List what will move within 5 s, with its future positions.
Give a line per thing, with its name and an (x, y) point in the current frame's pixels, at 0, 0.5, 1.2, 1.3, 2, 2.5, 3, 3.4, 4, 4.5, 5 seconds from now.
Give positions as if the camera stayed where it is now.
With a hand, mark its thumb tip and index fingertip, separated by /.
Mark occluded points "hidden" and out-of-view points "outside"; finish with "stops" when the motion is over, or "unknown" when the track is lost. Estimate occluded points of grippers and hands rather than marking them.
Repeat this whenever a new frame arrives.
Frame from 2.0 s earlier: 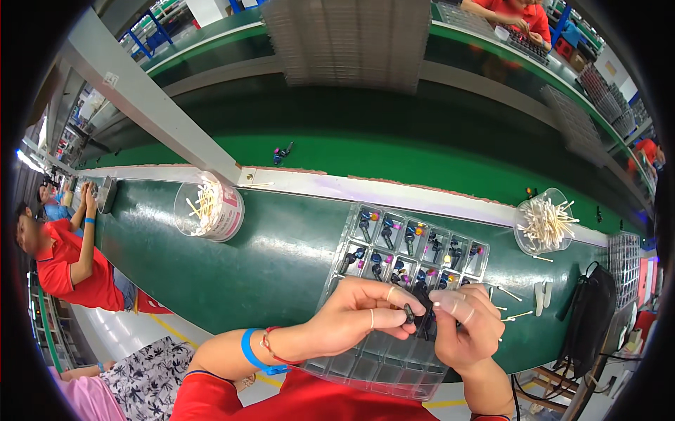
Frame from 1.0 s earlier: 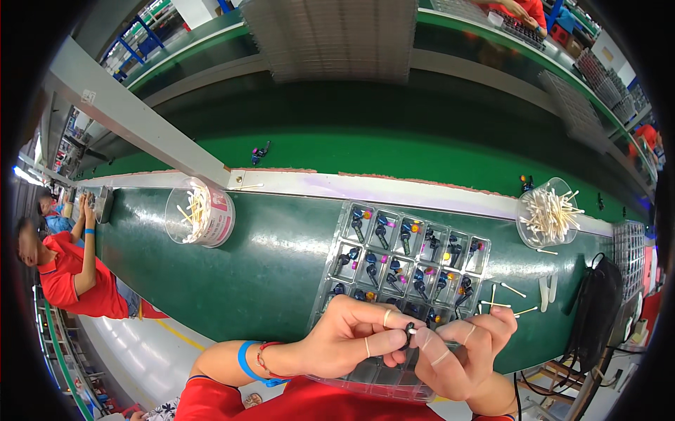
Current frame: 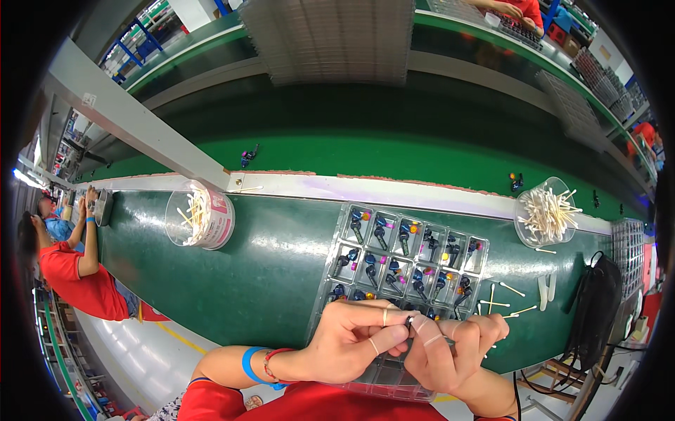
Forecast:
dark blue earbud with yellow plug: (408, 323) (408, 323) (407, 322) (407, 321) (404, 326) (389, 321) (340, 258) (306, 212) (270, 159) stops
dark blue earbud with orange plug: (516, 183) (516, 183) (516, 183) (516, 183) (516, 183) (516, 183) (516, 183) (516, 183) (473, 262) (418, 332) (397, 333)
cotton swab: (412, 319) (412, 320) (411, 319) (411, 319) (425, 311) (563, 224) hidden hidden hidden hidden hidden
cotton swab: (513, 289) (513, 289) (513, 289) (513, 289) (513, 289) (513, 289) (513, 289) (507, 284) (504, 277) (503, 263) (439, 322)
left hand: (398, 329)/(417, 315) (399, 329)/(416, 318) (399, 328)/(415, 317) (400, 327)/(415, 319) (396, 322)/(416, 314) (383, 313)/(400, 304) (337, 214)/(341, 202) (297, 152)/(305, 141) (484, 176)/(477, 166) (423, 340)/(418, 320) (409, 339)/(423, 320)
right hand: (427, 329)/(420, 321) (420, 330)/(417, 320) (426, 328)/(422, 316) (425, 328)/(419, 317) (430, 310)/(431, 310) (560, 233)/(564, 226) (533, 252)/(538, 247) (512, 285)/(512, 275) (509, 277)/(511, 273) (509, 269)/(508, 263) (446, 320)/(443, 323)

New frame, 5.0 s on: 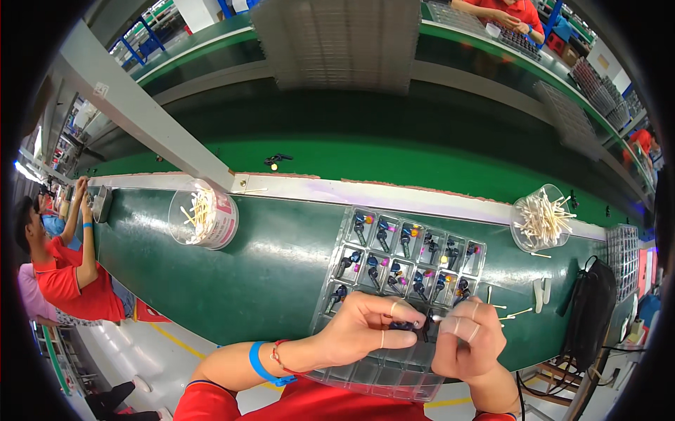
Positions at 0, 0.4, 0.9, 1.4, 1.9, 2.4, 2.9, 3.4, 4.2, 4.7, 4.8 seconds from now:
dark blue earbud with orange plug: (403, 326) (412, 310) (413, 310) (411, 307) (409, 305) (408, 304) (406, 305) (412, 306) (411, 308) (399, 316) (386, 304)
cotton swab: (440, 319) (424, 321) (416, 318) (413, 314) (413, 310) (412, 309) (411, 308) (415, 309) (415, 311) (455, 295) (458, 292)
left hand: (410, 338)/(424, 319) (399, 320)/(418, 309) (397, 322)/(416, 312) (399, 327)/(413, 320) (399, 326)/(414, 314) (398, 324)/(412, 310) (400, 323)/(413, 312) (402, 324)/(416, 311) (402, 322)/(417, 313) (387, 314)/(399, 306) (367, 297)/(378, 292)
right hand: (445, 319)/(444, 320) (435, 329)/(428, 319) (418, 331)/(421, 319) (407, 328)/(420, 312) (413, 318)/(422, 305) (413, 318)/(419, 304) (412, 318)/(417, 305) (423, 317)/(423, 303) (422, 315)/(420, 308) (453, 298)/(454, 291) (456, 296)/(457, 289)

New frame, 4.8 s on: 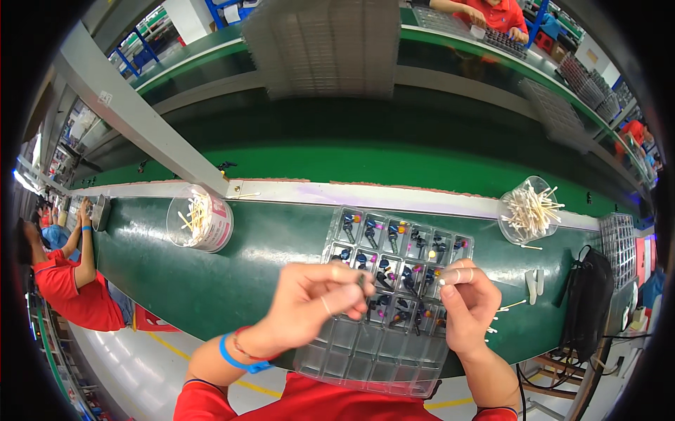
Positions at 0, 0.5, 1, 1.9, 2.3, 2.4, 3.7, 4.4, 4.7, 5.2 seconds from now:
dark blue earbud with orange plug: (361, 282) (304, 157) (270, 151) stops
dark blue earbud with orange plug: (349, 223) (349, 223) (358, 240) (378, 279) (398, 319) (396, 327) (399, 316) (397, 316) stops
cotton swab: (444, 282) (447, 268) (443, 267) (448, 254) (455, 226) (478, 240) (406, 315) (402, 314) (401, 306) (398, 308)
left hand: (355, 289)/(365, 285) (302, 158)/(305, 151) (345, 232)/(346, 225) (369, 274)/(368, 260) (387, 329)/(401, 307) (389, 336)/(401, 317) (391, 325)/(404, 304) (392, 325)/(404, 306) (390, 321)/(401, 299) (389, 319)/(399, 300)
right hand: (444, 288)/(444, 280) (447, 274)/(448, 268) (442, 274)/(446, 268) (457, 259)/(455, 256) (462, 235)/(459, 225) (476, 257)/(472, 253) (422, 325)/(426, 331) (414, 320)/(421, 342) (415, 307)/(430, 340) (412, 309)/(427, 339)

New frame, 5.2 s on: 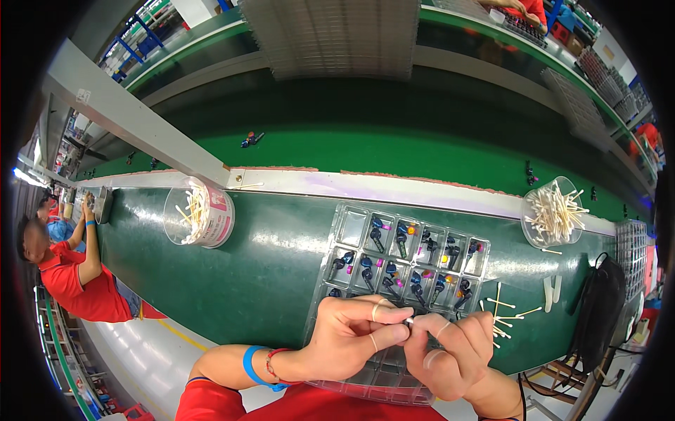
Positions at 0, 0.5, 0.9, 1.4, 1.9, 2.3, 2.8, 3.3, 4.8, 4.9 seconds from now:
dark blue earbud with orange plug: (408, 324) (406, 325) (408, 325) (410, 327) (377, 279) (375, 213) (414, 405) (431, 374) (406, 360) (405, 358)
cotton swab: (411, 321) (410, 324) (412, 326) (413, 324) (509, 263) (583, 212) hidden hidden hidden hidden
left hand: (400, 331)/(413, 312) (399, 330)/(414, 312) (402, 333)/(415, 315) (402, 331)/(415, 313) (367, 273)/(374, 255) (370, 202)/(377, 186) (412, 351)/(435, 327) (416, 353)/(423, 331) (401, 337)/(410, 315) (402, 338)/(410, 316)
right hand: (426, 322)/(439, 357) (427, 326)/(442, 357) (428, 327)/(442, 358) (426, 326)/(442, 358) (517, 263)/(525, 293) (582, 215)/(587, 217) (565, 241)/(568, 245) (434, 342)/(461, 357) (581, 208)/(592, 203) (580, 212)/(592, 206)

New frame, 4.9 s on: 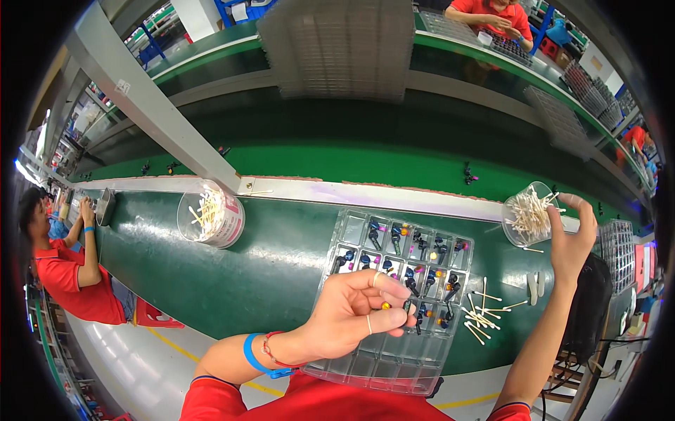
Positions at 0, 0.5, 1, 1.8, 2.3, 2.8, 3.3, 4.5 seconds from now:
dark blue earbud with orange plug: (405, 308) (346, 231) (296, 166) stops
dark blue earbud with purple plug: (374, 233) (374, 233) hidden hidden hidden (394, 323) (407, 325) (396, 309)
cotton swab: (488, 297) (488, 297) (488, 297) (488, 297) (488, 297) (488, 297) (483, 288) (405, 303)
left hand: (398, 316)/(405, 296) (325, 154)/(331, 144) (370, 254)/(372, 251) (367, 233)/(363, 234) (370, 233)/(367, 226) (393, 337)/(397, 319) (400, 333)/(418, 318) (388, 311)/(404, 295)
right hand: (555, 209)/(565, 202) (454, 321)/(466, 306) (470, 304)/(471, 293) (467, 304)/(468, 294) (461, 303)/(464, 295) (502, 309)/(507, 298) (490, 290)/(492, 288) (401, 315)/(416, 310)

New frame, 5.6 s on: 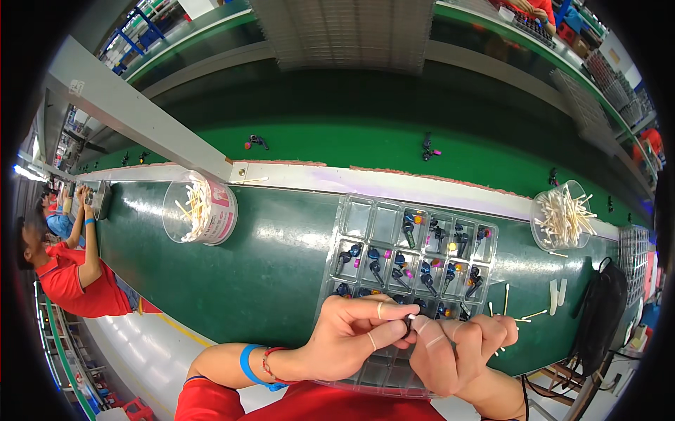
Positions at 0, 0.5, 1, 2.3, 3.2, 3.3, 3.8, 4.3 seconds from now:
cotton swab: (415, 318) (412, 316) (413, 320) (444, 337) (415, 323) (415, 321) (423, 328) (460, 304)
left hand: (396, 325)/(417, 309) (396, 323)/(416, 306) (399, 326)/(419, 308) (395, 330)/(421, 314) (399, 331)/(420, 311) (400, 330)/(420, 308) (403, 332)/(424, 316) (312, 136)/(310, 127)
right hand: (414, 327)/(425, 319) (427, 325)/(426, 321) (429, 325)/(425, 321) (452, 316)/(458, 320) (417, 340)/(436, 345) (419, 335)/(435, 344) (438, 324)/(452, 355) (466, 301)/(483, 321)

